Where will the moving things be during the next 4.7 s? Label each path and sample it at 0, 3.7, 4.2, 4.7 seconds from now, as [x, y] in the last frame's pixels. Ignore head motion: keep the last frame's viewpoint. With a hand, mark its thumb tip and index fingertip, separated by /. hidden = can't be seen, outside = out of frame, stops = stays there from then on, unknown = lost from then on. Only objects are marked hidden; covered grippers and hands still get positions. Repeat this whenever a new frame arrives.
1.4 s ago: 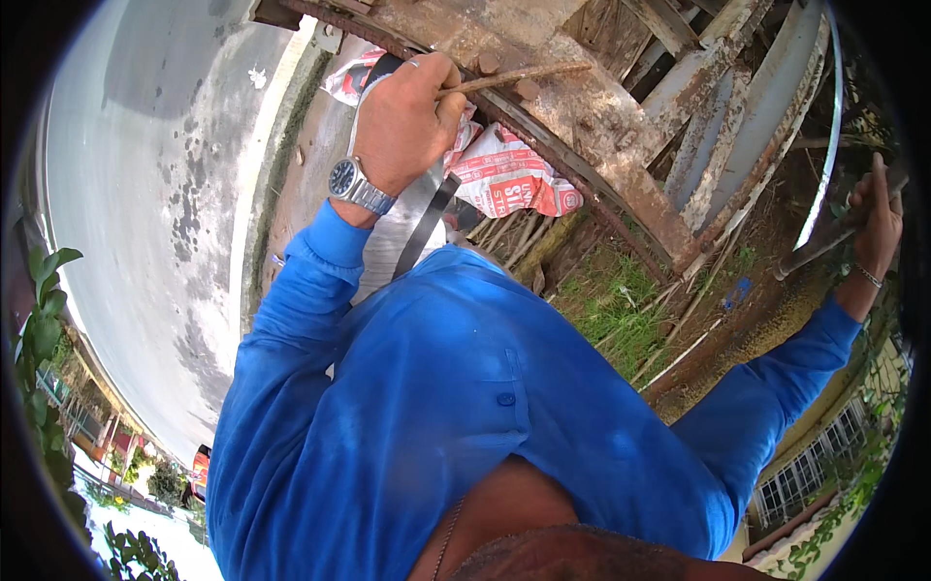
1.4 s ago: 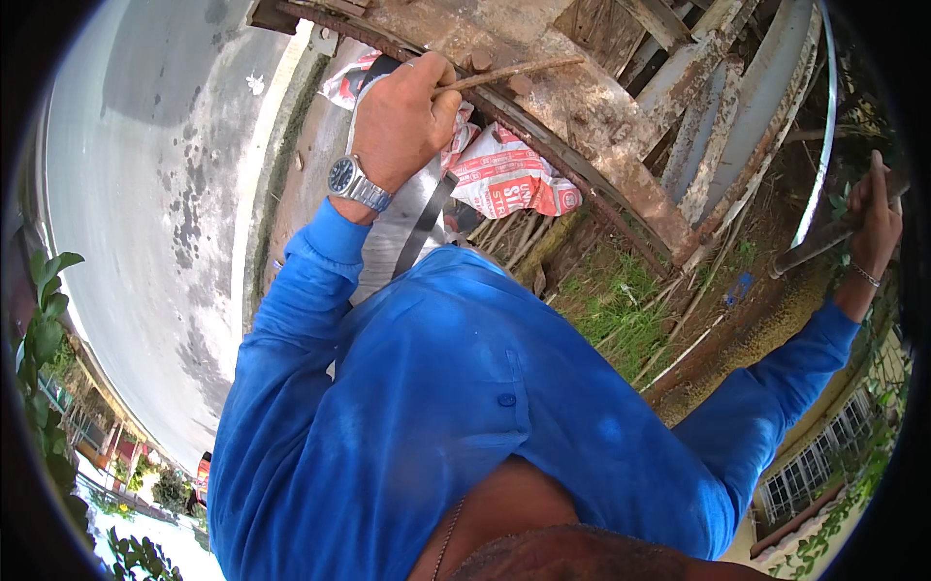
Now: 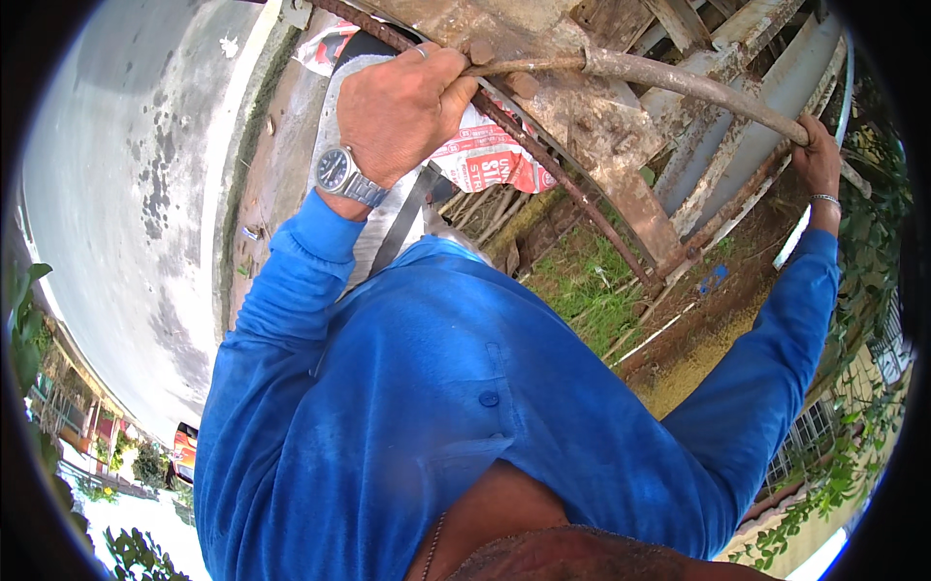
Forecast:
short rusty rebar piece: [487, 68] [469, 67] [462, 59] [477, 56]
left hand: [473, 84]/[453, 79] [465, 79]/[450, 68] [454, 67]/[443, 49] [464, 66]/[450, 54]

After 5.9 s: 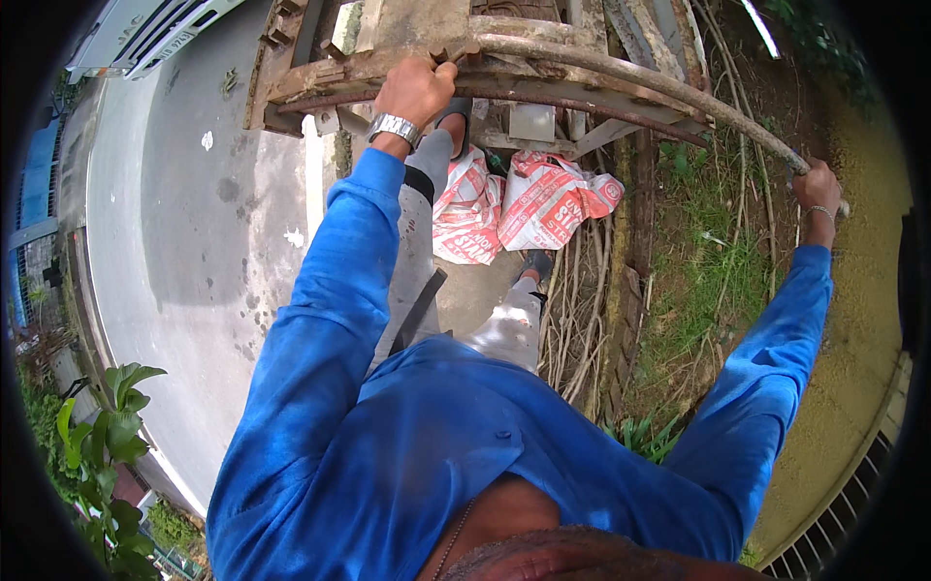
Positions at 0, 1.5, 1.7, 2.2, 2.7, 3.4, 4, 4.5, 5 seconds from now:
short rusty rebar piece: [455, 55] [474, 38] [469, 46] [454, 62] [444, 62] [472, 115] [558, 115] [575, 78] [573, 79]
long metal pipe: [672, 87] [608, 221] [619, 227] [626, 260] [678, 106] outside outside stops
left hand: [452, 68]/[436, 77] [470, 35]/[466, 38] [460, 60]/[451, 64] [446, 73]/[435, 87] [451, 73]/[457, 90] [495, 119]/[489, 114] [581, 114]/[569, 104] [568, 118]/[569, 114] [416, 58]/[415, 39]
right hand: [808, 174]/[811, 160] [638, 396]/[647, 404] [642, 384]/[652, 394] [665, 408]/[672, 410] [691, 285]/[699, 296] outside [632, 77]/[623, 53] [624, 89]/[620, 75] [622, 96]/[620, 77]

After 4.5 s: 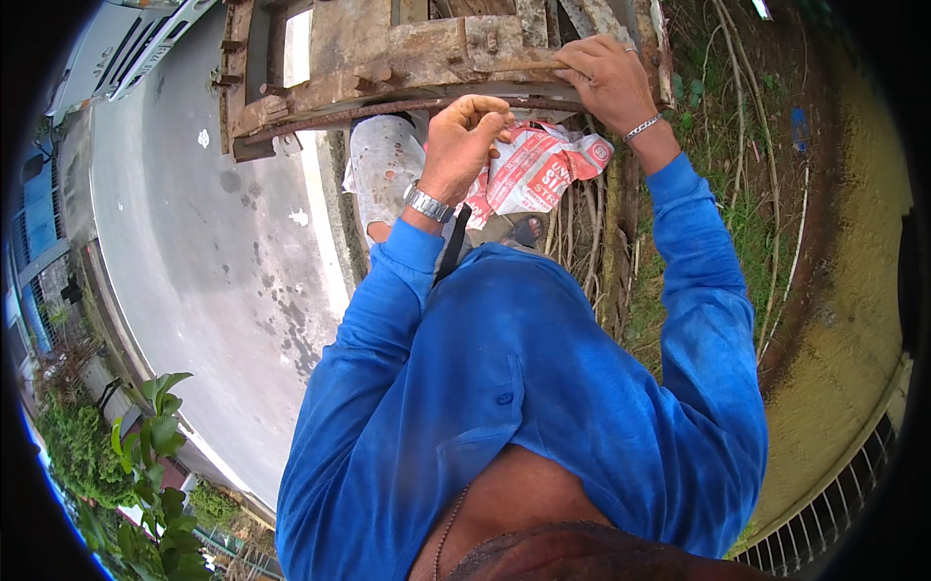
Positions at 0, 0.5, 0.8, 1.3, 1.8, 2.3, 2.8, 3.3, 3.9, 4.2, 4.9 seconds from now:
yellow and black tape measure: outside outside outside [391, 90] [479, 243] [468, 119] hidden hidden hidden hidden [490, 58]
left hand: [498, 116]/[502, 109] [338, 91]/[334, 72] outside outside [493, 240]/[493, 224] [486, 135]/[482, 105] [459, 34]/[460, 25] [439, 39]/[440, 39] [450, 46]/[444, 45] [452, 46]/[445, 47] [458, 33]/[454, 35]
right hand: [564, 71]/[559, 56] [564, 78]/[561, 57] outside outside [502, 216]/[501, 214] [508, 128]/[507, 122] [497, 53]/[518, 48] [544, 51]/[546, 45] [547, 51]/[552, 45] [538, 52]/[542, 44] [539, 58]/[544, 46]

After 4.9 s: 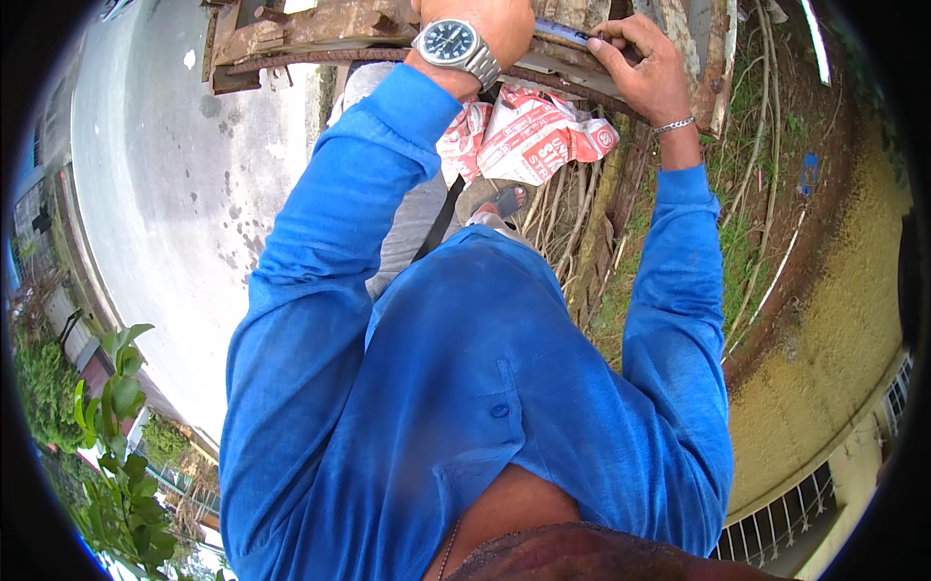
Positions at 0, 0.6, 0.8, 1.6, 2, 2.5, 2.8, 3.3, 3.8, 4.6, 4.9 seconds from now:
yellow and black tape measure: [538, 26] [535, 26] [529, 28] [515, 19] [523, 24] [523, 23] [526, 24] [528, 26] [532, 32] hidden hidden
small white chalk piece: hidden hidden hidden [595, 120] [595, 47] [589, 46] [596, 47] [593, 48] [590, 50] [588, 55] [593, 57]
left hand: outside [508, 5]/[501, 9] [502, 8]/[496, 12] [489, 12]/[480, 8] [493, 10]/[487, 10] [492, 9]/[486, 11] [492, 9]/[487, 11] [493, 9]/[490, 11] [505, 6]/outside outside outside
right hand: [594, 42]/[602, 31] [625, 36]/[627, 26] [668, 93]/[657, 64] [594, 132]/[593, 121] [603, 49]/[603, 46] [598, 50]/[598, 49] [605, 54]/[605, 54] [596, 53]/[598, 52] [593, 58]/[595, 57] stops

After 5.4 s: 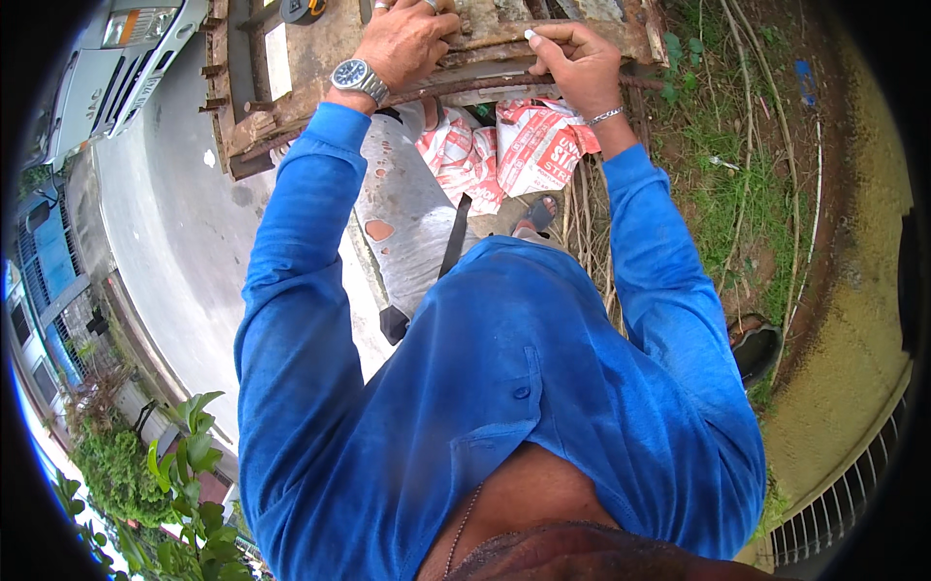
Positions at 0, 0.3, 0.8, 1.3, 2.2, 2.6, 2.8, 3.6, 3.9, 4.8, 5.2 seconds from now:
short rusty rebar piece: [483, 42] [483, 38] [486, 78] [484, 81] [483, 76] [478, 70] [476, 70] [473, 73] [404, 98] [375, 94] [382, 91]
small white chalk piece: [529, 35] [527, 41] [520, 54] [510, 52] [541, 83] [507, 47] [505, 49] [506, 55] outside hidden hidden
left hand: [442, 38]/[453, 29] [438, 41]/[445, 32] [481, 97]/[469, 98] [479, 95]/[469, 93] [476, 90]/[469, 91] [470, 84]/[474, 98] [468, 84]/[476, 99] [467, 83]/[476, 100] [383, 120]/[402, 135] [363, 112]/[377, 118] [366, 109]/[388, 101]
right hand: [533, 40]/[533, 36] [533, 46]/[534, 41] [527, 58]/[526, 49] [517, 55]/[519, 49] [547, 85]/[546, 77] [517, 52]/[518, 44] [516, 57]/[516, 51] [514, 54]/[511, 46] outside outside outside

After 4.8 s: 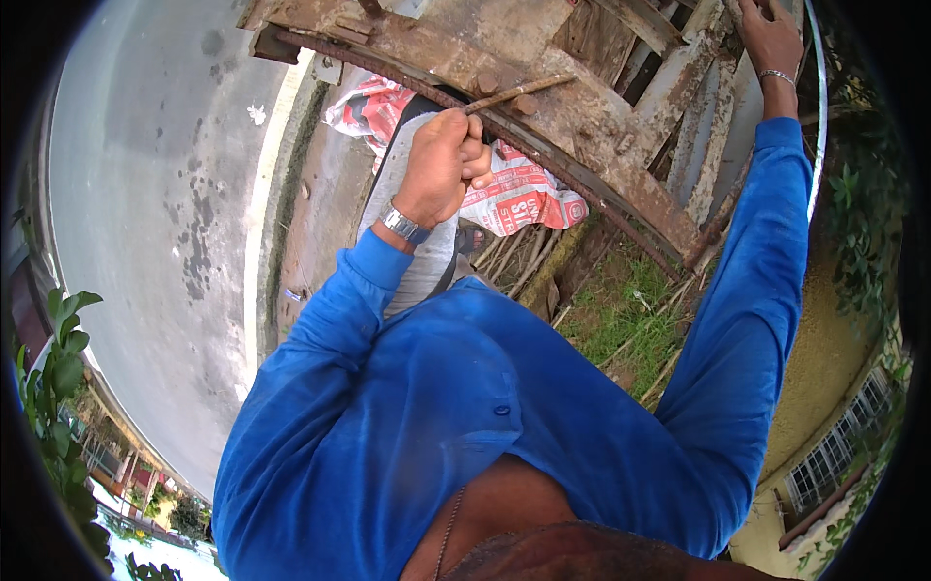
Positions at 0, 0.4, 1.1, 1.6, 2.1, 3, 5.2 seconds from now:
long metal pipe: [738, 15] [729, 3] [755, 144] [733, 118] [726, 103] [697, 88] hidden
left hand: [464, 111]/[475, 133] [470, 112]/[496, 124] [471, 102]/[498, 114] [472, 104]/[498, 114] [464, 103]/[497, 116] [465, 104]/[501, 116] [440, 101]/[480, 113]
right hand: outside [722, 1]/[738, 6] [808, 189]/[810, 180] [789, 145]/[786, 134] [782, 117]/[780, 106] [749, 102]/[756, 87] unknown

